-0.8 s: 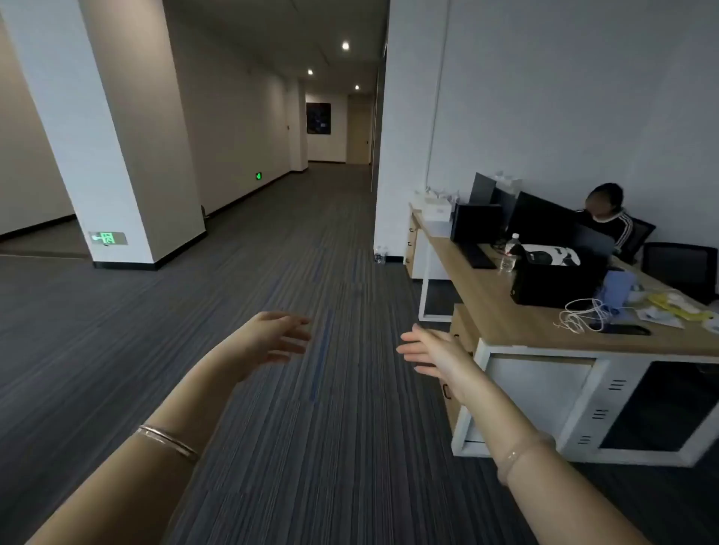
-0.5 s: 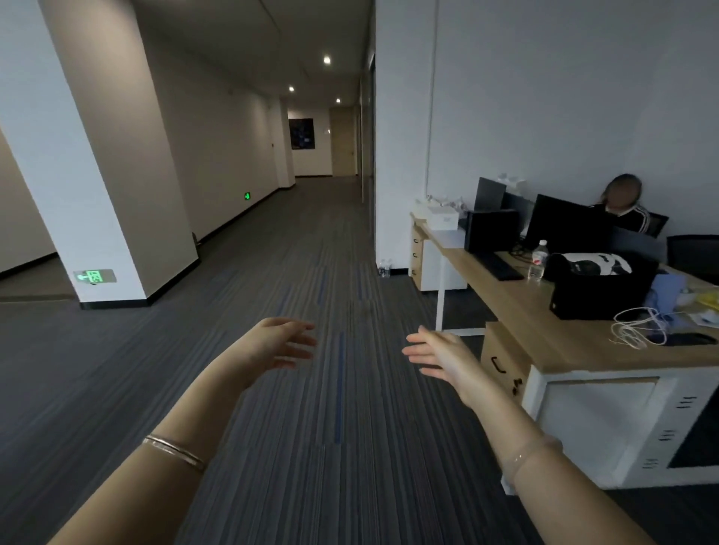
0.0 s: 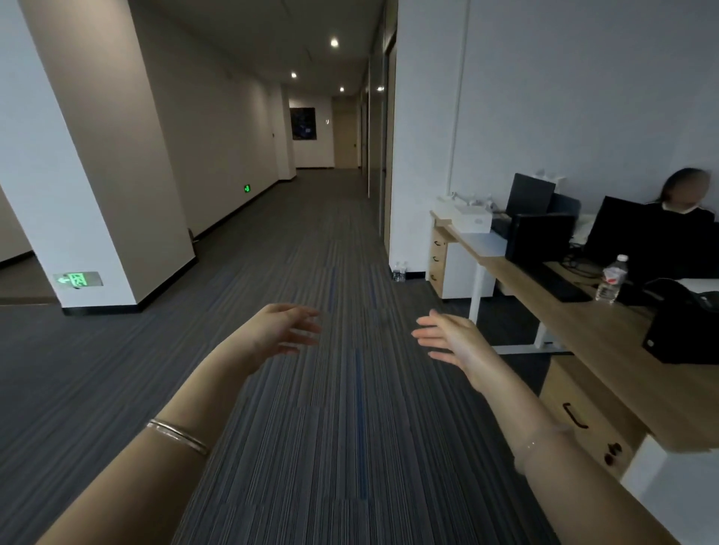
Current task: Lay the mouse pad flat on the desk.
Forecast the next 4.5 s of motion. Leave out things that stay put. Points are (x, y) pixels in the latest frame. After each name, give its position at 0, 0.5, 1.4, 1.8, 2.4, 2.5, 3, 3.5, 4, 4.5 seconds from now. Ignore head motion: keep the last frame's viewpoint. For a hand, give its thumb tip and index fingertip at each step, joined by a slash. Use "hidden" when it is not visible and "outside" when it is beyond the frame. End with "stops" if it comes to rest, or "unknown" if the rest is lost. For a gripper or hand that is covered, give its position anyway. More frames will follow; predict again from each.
panda-print mouse pad: (699, 287) (699, 287) (699, 287) (699, 287) (699, 287) (699, 287) (699, 287) (702, 297) (645, 270) (599, 311)
left hand: (309, 310)/(321, 314) (328, 229)/(334, 236) (474, 204)/(481, 208) (523, 202)/(530, 204) (600, 212)/(608, 216) (620, 215)/(627, 219) (673, 244)/(683, 251) (690, 282)/(688, 292) (637, 258)/(641, 256) (590, 299)/(595, 302)
right hand: (429, 311)/(414, 322) (397, 238)/(391, 245) (517, 215)/(515, 222) (553, 217)/(551, 223) (625, 228)/(624, 234) (647, 231)/(646, 238) (715, 260)/(711, 267) outside (688, 270)/(709, 268) (631, 321)/(643, 318)

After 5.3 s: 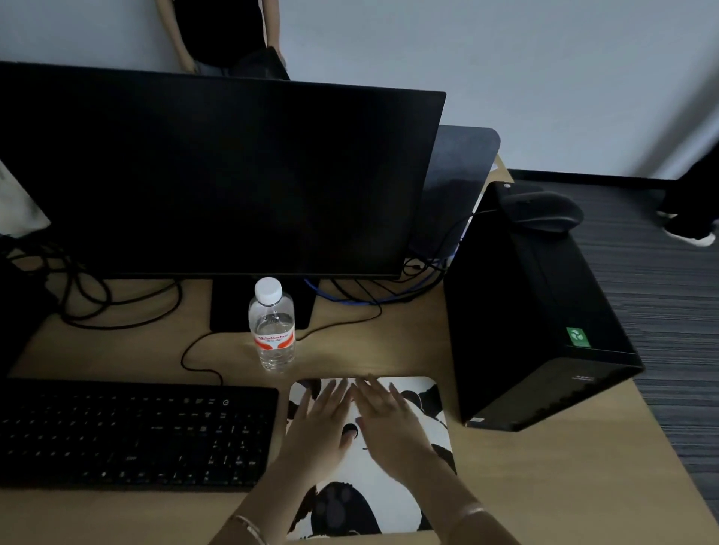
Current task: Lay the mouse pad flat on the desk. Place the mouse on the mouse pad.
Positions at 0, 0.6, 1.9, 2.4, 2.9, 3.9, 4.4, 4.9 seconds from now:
black wired mouse: (541, 210) (541, 210) (541, 210) (541, 210) (530, 211) (366, 454) stops
left hand: (352, 445)/(341, 425) (329, 416)/(291, 404) (381, 440)/(381, 405) (444, 216)/(442, 203) (492, 203)/(481, 214) (318, 457)/(329, 459) (317, 461)/(333, 461) (219, 389)/(234, 388)
right hand: (362, 438)/(361, 401) (400, 406)/(420, 391) (455, 457)/(435, 440) (550, 199)/(567, 157) (528, 230)/(538, 191) (361, 477)/(371, 428) (360, 480)/(374, 430) (242, 340)/(277, 271)

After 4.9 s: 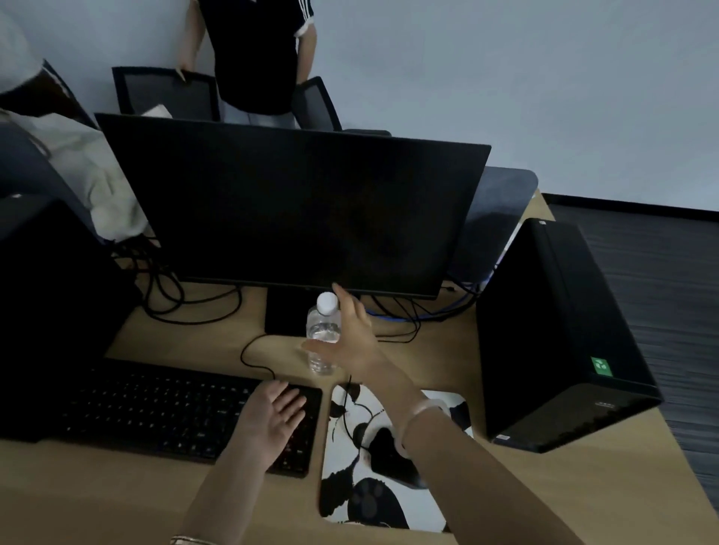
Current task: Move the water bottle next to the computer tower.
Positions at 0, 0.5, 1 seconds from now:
clear water bottle with red label: (324, 335) (342, 326) outside
left hand: (278, 384)/(287, 385) (306, 359)/(311, 358) (573, 525)/(605, 544)
right hand: (304, 344)/(334, 287) (336, 307)/(355, 284) outside

